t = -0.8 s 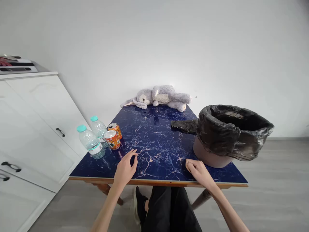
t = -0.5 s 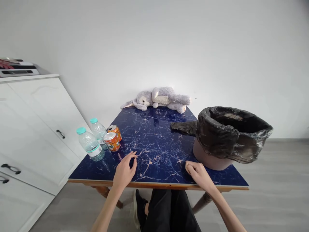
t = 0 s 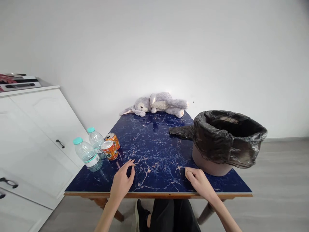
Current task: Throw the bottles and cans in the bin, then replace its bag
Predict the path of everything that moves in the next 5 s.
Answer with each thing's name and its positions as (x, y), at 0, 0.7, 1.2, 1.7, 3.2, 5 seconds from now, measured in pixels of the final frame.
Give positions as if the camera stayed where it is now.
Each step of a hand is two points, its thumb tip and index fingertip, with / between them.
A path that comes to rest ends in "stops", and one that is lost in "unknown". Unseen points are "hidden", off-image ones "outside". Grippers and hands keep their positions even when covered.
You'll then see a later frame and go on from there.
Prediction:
mauve plastic waste bin: (214, 164) (214, 164) (214, 164) (195, 163) (163, 170) (163, 170)
black plastic bin bag: (227, 140) (227, 140) (226, 140) (202, 137) (163, 147) (163, 147)
left hand: (134, 168)/(135, 167) (134, 168)/(135, 166) (134, 168)/(135, 166) (134, 168)/(135, 167) (129, 191)/(133, 180) unknown
right hand: (187, 172)/(192, 180) (209, 178)/(210, 188) (238, 158)/(229, 154) (216, 156)/(206, 148) (184, 162)/(190, 173) (185, 162)/(188, 174)

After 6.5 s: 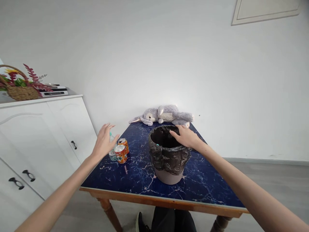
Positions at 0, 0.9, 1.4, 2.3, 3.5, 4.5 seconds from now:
clear water bottle with teal cap: (112, 150) (139, 119) (168, 138) hidden hidden hidden
orange soda can: (121, 155) (121, 155) (121, 155) (121, 155) (157, 129) (173, 145)
left hand: (120, 135)/(116, 126) (126, 115)/(118, 101) (168, 135)/(170, 125) (127, 141)/(117, 134) (159, 137)/(151, 121) (128, 144)/(124, 138)
right hand: (171, 131)/(175, 126) (176, 133)/(171, 128) stops

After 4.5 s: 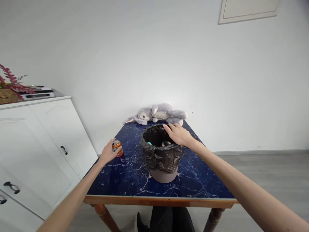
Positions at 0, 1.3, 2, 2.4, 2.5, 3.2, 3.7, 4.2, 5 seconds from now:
black plastic bin bag: (163, 153) (163, 153) (163, 153) (163, 153) (163, 153) (162, 153) (167, 138) (168, 134) (173, 157)
orange soda can: (118, 148) (136, 116) (164, 142) (164, 142) (164, 142) (164, 142) hidden hidden hidden
left hand: (121, 146)/(117, 140) (141, 122)/(130, 108) (163, 133)/(162, 122) (139, 136)/(144, 144) (139, 139)/(145, 148) (139, 135)/(136, 136) (131, 123)/(124, 124) (126, 118)/(116, 121) (116, 149)/(108, 148)
right hand: (170, 133)/(163, 126) (169, 130)/(164, 125) (186, 132)/(180, 132) (186, 147)/(183, 148) (186, 149)/(184, 149) (185, 133)/(189, 128) (200, 121)/(207, 114) unknown

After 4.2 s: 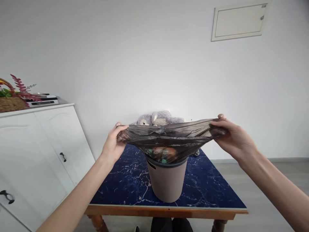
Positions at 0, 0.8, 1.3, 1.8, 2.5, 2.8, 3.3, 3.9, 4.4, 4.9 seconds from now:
black plastic bin bag: (168, 142) (172, 164) (174, 171) (173, 161) (166, 155) (167, 154) (166, 153) (186, 150) (168, 149) (174, 151)
left hand: (129, 127)/(120, 129) (119, 156)/(111, 155) (138, 175)/(140, 169) unknown

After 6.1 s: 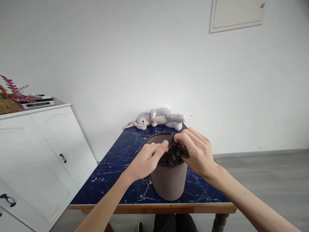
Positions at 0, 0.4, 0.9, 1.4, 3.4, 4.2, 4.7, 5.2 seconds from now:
mauve plastic waste bin: (168, 176) (168, 176) (168, 176) (168, 176) (168, 176) (169, 168) (160, 162) (150, 154)
black plastic bin bag: (173, 153) (171, 153) (166, 153) (164, 153) hidden (211, 158) (200, 160) (202, 164)
left hand: (168, 145)/(171, 158) (171, 137)/(170, 144) (154, 135)/(153, 141) (149, 135)/(145, 141) (131, 179)/(133, 185) (172, 172)/(168, 164) (163, 159)/(159, 154) (152, 150)/(150, 145)
right hand: (184, 140)/(176, 145) (180, 143)/(171, 141) (188, 151)/(184, 154) (183, 142)/(189, 149) unknown

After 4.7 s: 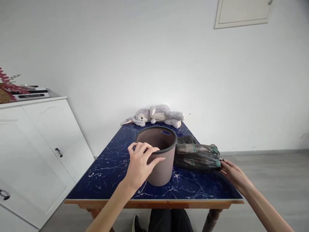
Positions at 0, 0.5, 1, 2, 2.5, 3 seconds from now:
mauve plastic waste bin: (159, 159) (149, 151) (145, 150) stops
black plastic bin bag: (186, 140) (186, 140) (186, 140) (177, 140) (181, 137) (182, 171)
left hand: (162, 156)/(159, 151) (151, 147)/(149, 141) (130, 169)/(126, 164) (131, 176)/(131, 174) (131, 176)/(133, 172) (160, 174)/(165, 173)
right hand: (218, 161)/(219, 160) (227, 172)/(229, 167) (246, 179)/(245, 175) (188, 135)/(190, 136) (201, 135)/(196, 133) (210, 153)/(196, 146)

